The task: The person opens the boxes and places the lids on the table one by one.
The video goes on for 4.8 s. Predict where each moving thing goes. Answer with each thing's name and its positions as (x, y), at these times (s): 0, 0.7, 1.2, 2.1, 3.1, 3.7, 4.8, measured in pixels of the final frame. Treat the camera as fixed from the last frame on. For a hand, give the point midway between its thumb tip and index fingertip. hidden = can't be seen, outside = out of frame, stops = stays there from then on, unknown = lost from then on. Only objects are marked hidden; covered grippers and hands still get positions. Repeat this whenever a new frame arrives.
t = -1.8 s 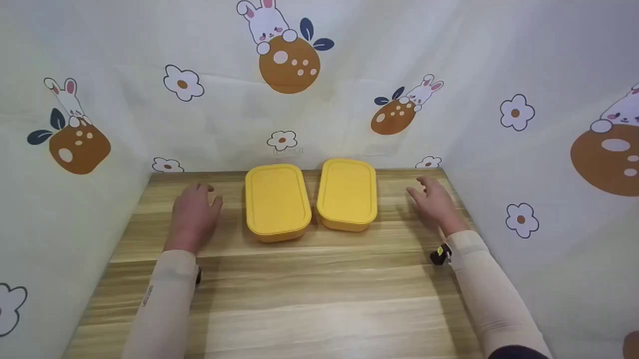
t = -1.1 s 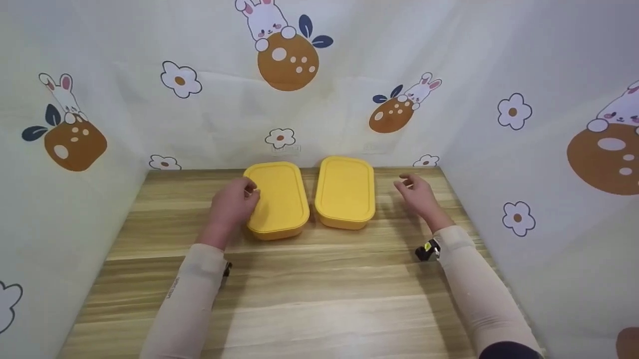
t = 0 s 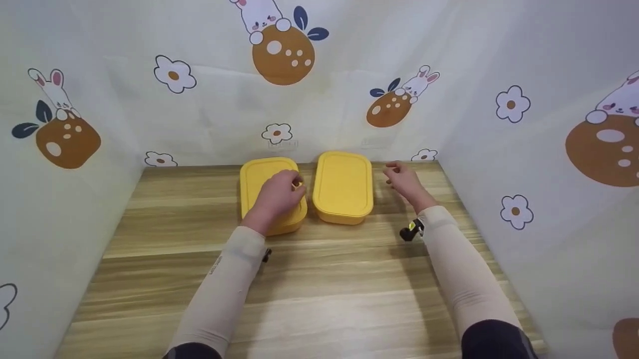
yellow plastic box base: (342, 195) (342, 195) (342, 195) (344, 196) (348, 191) (352, 193) (354, 211)
yellow plastic lid: (343, 183) (343, 183) (343, 183) (345, 183) (349, 178) (352, 180) (354, 199)
left hand: (300, 188) (317, 178) (321, 178) (324, 183) (317, 175) (320, 180) (319, 197)
right hand: (381, 169) (372, 163) (369, 160) (362, 167) (365, 161) (369, 161) (370, 175)

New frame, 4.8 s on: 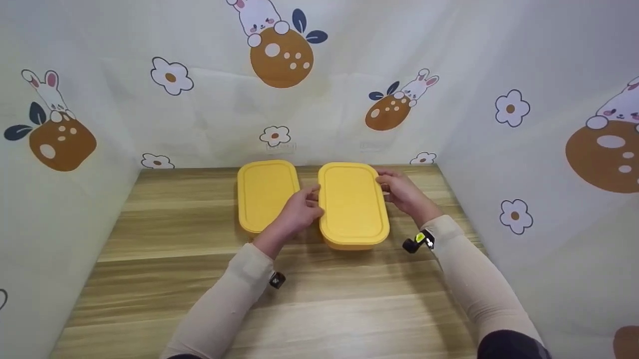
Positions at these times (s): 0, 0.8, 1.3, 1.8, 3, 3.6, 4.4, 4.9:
yellow plastic box base: (352, 215) (351, 230) (351, 233) stops
yellow plastic lid: (352, 202) (351, 218) (351, 222) stops
left hand: (317, 200) (317, 216) (317, 221) (318, 226) (322, 227) (332, 241) stops
right hand: (369, 178) (366, 194) (366, 196) (365, 199) stops

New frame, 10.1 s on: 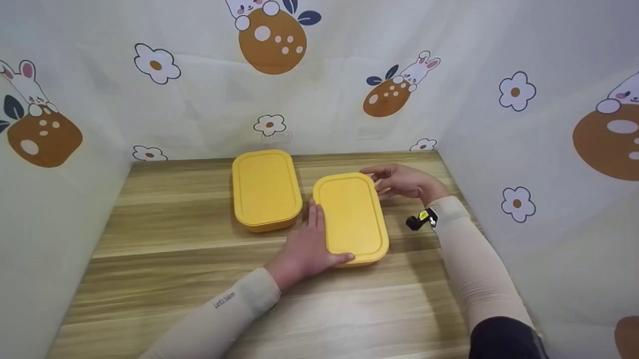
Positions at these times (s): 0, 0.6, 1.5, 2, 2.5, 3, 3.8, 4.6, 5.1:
yellow plastic lid: (350, 216) (351, 216) (351, 216) (351, 215) (350, 213) (360, 200) (375, 184) (388, 179) (400, 176)
right hand: (363, 185) (364, 186) (364, 185) (364, 184) (366, 180) (380, 171) (404, 160) (420, 154) (431, 149)

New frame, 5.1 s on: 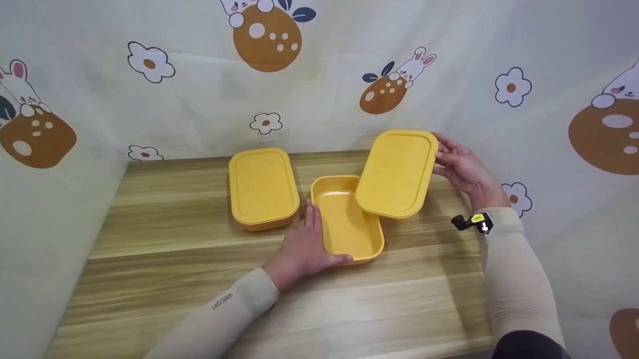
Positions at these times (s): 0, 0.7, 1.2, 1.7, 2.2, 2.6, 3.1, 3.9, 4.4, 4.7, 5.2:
yellow plastic lid: (397, 173) (407, 165) (416, 158) (421, 158) (426, 162) (428, 162) (429, 163) (441, 168) (439, 173) (436, 179) (427, 183)
right hand: (427, 146) (440, 138) (449, 134) (450, 132) (446, 130) (444, 136) (442, 138) (436, 142) (430, 145) (423, 148) (407, 153)

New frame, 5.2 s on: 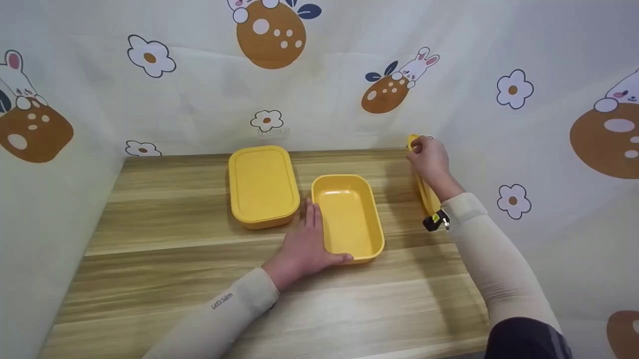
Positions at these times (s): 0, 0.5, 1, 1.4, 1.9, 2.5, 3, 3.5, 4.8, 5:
right hand: (408, 153) (394, 159) (390, 163) (387, 162) (386, 166) (383, 165) (382, 166) (379, 167) (377, 163) (368, 166)

